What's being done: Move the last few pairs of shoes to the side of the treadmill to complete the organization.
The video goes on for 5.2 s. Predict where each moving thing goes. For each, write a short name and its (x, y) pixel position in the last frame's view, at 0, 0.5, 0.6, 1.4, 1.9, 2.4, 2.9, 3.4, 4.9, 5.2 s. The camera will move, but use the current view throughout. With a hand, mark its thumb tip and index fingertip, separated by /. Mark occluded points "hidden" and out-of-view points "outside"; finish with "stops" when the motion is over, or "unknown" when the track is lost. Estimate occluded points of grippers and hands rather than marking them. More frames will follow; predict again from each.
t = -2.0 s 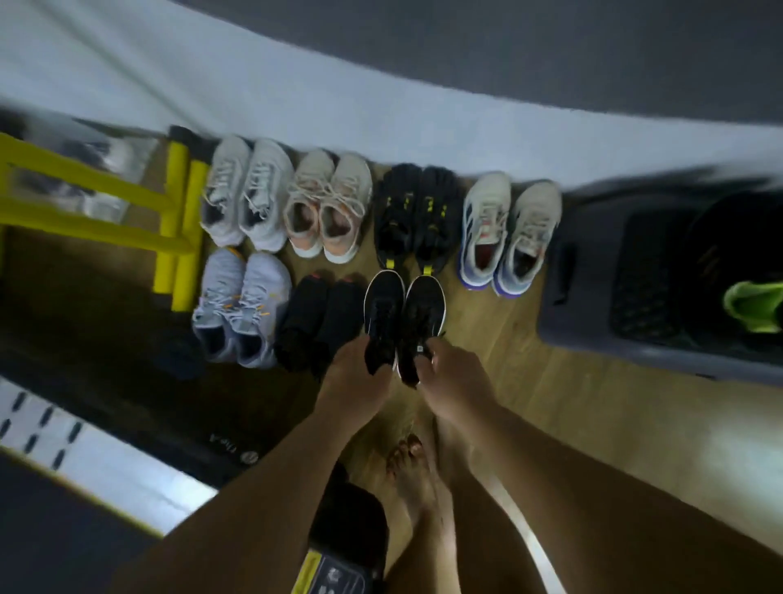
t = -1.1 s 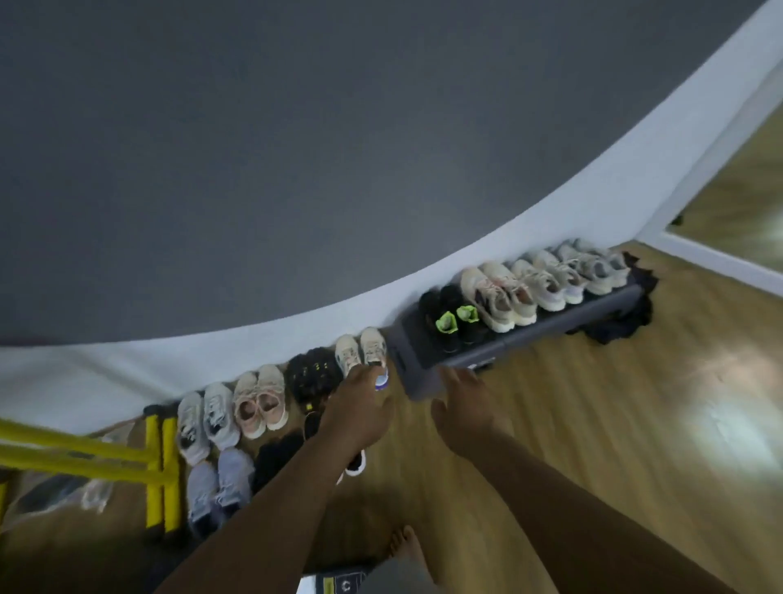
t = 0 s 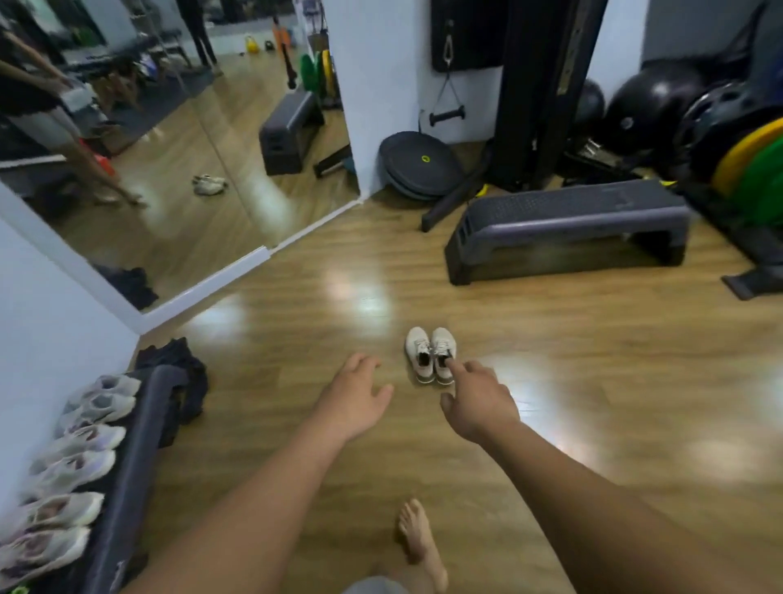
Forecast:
pair of cream mesh sneakers: (431, 354) (431, 354) (431, 354) (431, 354) (432, 352) (437, 363) (436, 337) (375, 274) (238, 438) (254, 521)
left hand: (391, 384)/(380, 361) (431, 325)/(421, 317) (430, 311)/(421, 305) (423, 293)/(415, 297) (423, 345)/(420, 347) (422, 362)/(419, 368) (413, 317)/(404, 319) (360, 250)/(347, 249) (244, 439)/(244, 470) (262, 563)/outside
right hand: (444, 390)/(447, 359) (471, 313)/(476, 302) (467, 299)/(472, 290) (446, 290)/(452, 298) (438, 350)/(442, 354) (429, 360)/(439, 367) (428, 325)/(435, 326) (372, 251)/(382, 254) (265, 413)/(275, 405) (280, 518)/(291, 503)

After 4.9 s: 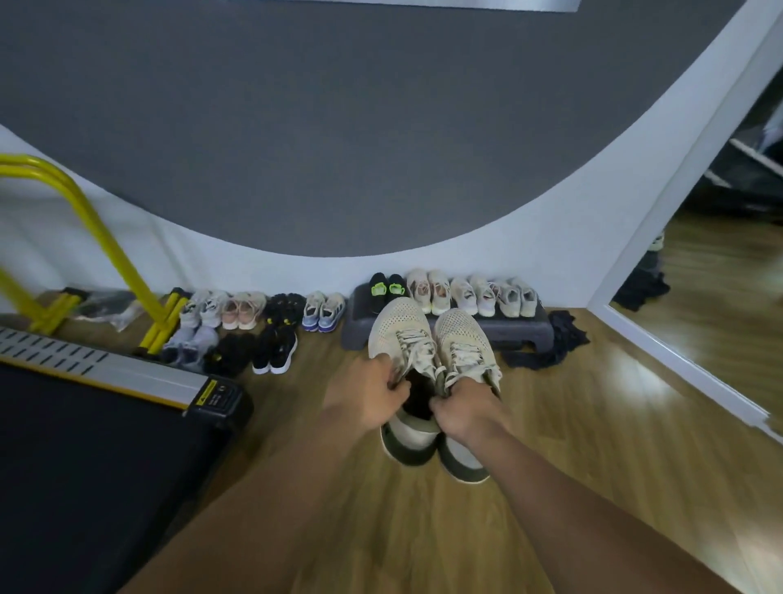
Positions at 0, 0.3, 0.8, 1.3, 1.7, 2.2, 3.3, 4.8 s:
pair of cream mesh sneakers: (437, 382) (358, 402) (282, 402) (276, 327) (289, 293) (308, 318) (317, 347) (313, 354)
left hand: (408, 378)/(385, 379) (321, 395)/(305, 407) (241, 405)/(235, 415) (236, 326)/(233, 341) (261, 290)/(258, 297) (292, 309)/(287, 314) (299, 348)/(299, 346) (227, 345)/(219, 341)
right hand: (436, 397)/(446, 407) (357, 413)/(366, 422) (278, 414)/(290, 417) (274, 337)/(280, 344) (287, 301)/(293, 306) (303, 322)/(308, 329) (310, 359)/(316, 364) (285, 328)/(280, 324)

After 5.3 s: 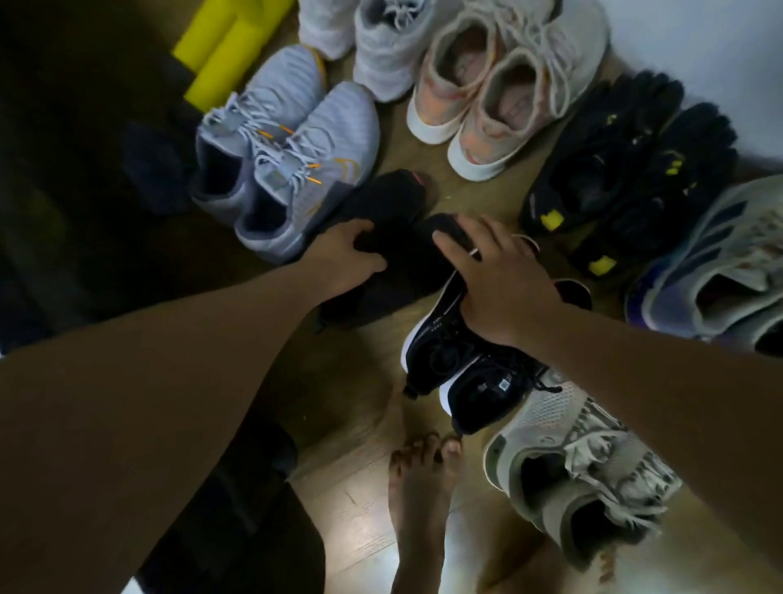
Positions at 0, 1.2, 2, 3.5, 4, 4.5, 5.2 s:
left hand: (382, 263)/(371, 224) (340, 300)/(335, 260) (298, 203)/(278, 171) (367, 81)/(391, 5) (369, 76)/(374, 50) (347, 98)/(376, 21) (567, 284)/(613, 247)
right hand: (465, 300)/(439, 230) (496, 321)/(474, 270) (453, 129)/(455, 68) unknown

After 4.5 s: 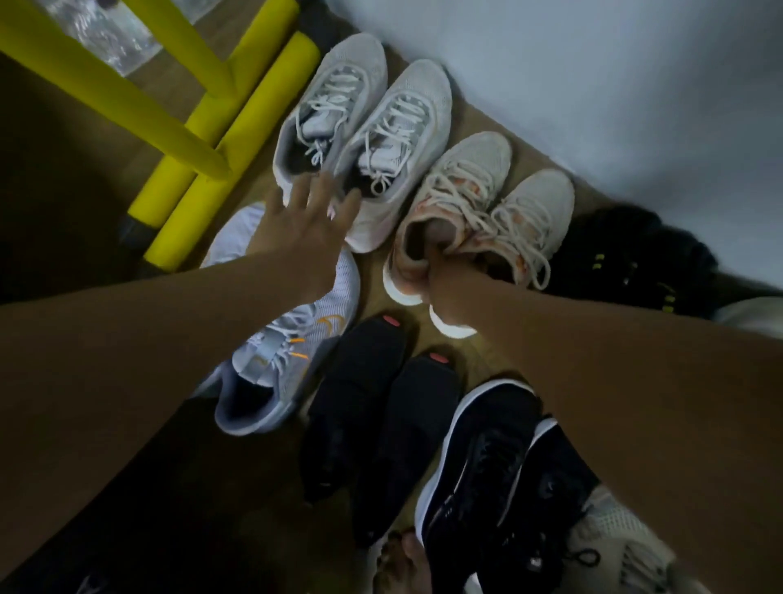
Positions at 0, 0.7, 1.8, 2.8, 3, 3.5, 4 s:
left hand: (326, 259)/(350, 185) (589, 454)/(627, 402) outside outside outside outside outside
right hand: (426, 274)/(432, 243) (721, 488)/(750, 452) outside outside outside outside outside

